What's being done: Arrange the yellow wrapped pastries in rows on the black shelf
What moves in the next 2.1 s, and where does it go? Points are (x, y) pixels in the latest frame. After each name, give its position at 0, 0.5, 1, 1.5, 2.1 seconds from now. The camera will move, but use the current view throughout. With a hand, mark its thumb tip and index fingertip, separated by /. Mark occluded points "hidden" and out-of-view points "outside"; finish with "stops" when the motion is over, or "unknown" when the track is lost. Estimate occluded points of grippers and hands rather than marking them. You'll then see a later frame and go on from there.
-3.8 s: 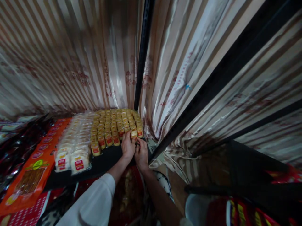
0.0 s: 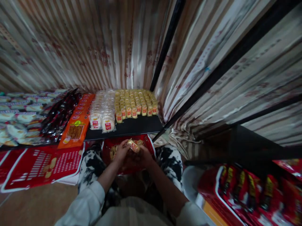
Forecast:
yellow wrapped pastry: (134, 146) (139, 138) (142, 120) (141, 114) (140, 112)
left hand: (131, 144)/(129, 141) (137, 141)/(135, 138) (140, 123)/(140, 119) (139, 119)/(140, 114) (137, 121)/(138, 116)

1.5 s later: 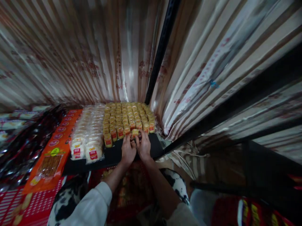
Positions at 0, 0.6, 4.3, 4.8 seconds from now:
left hand: (132, 141)/(133, 135) (130, 144)/(131, 136) (117, 184)/(124, 180) (121, 182)/(121, 173)
right hand: (138, 137)/(138, 130) (137, 139)/(133, 134) (125, 173)/(124, 175) unknown

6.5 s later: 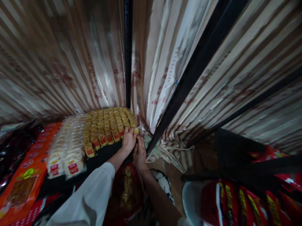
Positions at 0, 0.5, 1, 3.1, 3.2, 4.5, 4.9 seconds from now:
yellow wrapped pastry: hidden hidden hidden hidden hidden (127, 142) (129, 136)

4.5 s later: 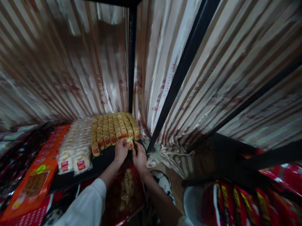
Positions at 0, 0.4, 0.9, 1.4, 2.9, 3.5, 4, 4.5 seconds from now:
yellow wrapped pastry: (129, 143) (131, 138) (132, 137) stops
left hand: (128, 143)/(128, 141) (131, 137)/(129, 135) (130, 139)/(129, 137) (131, 139)/(130, 138) (129, 143)/(129, 143) (131, 142)/(133, 136) (132, 141)/(134, 137) (130, 144)/(134, 139)
right hand: (135, 150)/(134, 143) (136, 147)/(133, 139) (137, 147)/(135, 138) (137, 146)/(137, 137) (136, 147)/(134, 143) stops

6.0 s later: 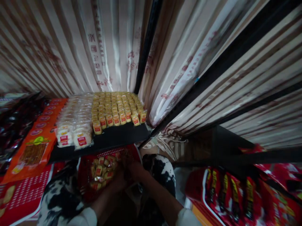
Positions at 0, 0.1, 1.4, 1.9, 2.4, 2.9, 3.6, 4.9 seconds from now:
yellow wrapped pastry: hidden hidden (126, 133) (127, 122) (129, 119) stops
left hand: (131, 176)/(132, 167) (126, 173)/(127, 172) (126, 133)/(125, 124) (128, 123)/(126, 117) (129, 120)/(128, 115) (129, 121)/(129, 118) (129, 125)/(130, 120) (129, 171)/(132, 166)

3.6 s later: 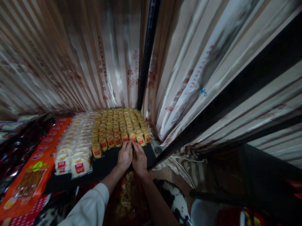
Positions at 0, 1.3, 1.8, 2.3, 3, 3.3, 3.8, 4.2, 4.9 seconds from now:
yellow wrapped pastry: hidden hidden hidden (123, 193) (121, 188) (125, 178) (129, 150) (133, 145) (136, 144)
left hand: (130, 147)/(132, 140) (132, 208)/(135, 199) (132, 212)/(139, 200) (118, 197)/(116, 185) (120, 183)/(119, 178) (123, 175)/(122, 168) (126, 148)/(125, 143) (131, 143)/(131, 137) (133, 144)/(134, 137)
right hand: (135, 152)/(131, 141) (132, 201)/(132, 195) (132, 218)/(128, 206) (124, 197)/(123, 191) (126, 204)/(120, 190) (133, 185)/(130, 176) (139, 160)/(135, 150) (142, 153)/(142, 141) (143, 153)/(141, 142)

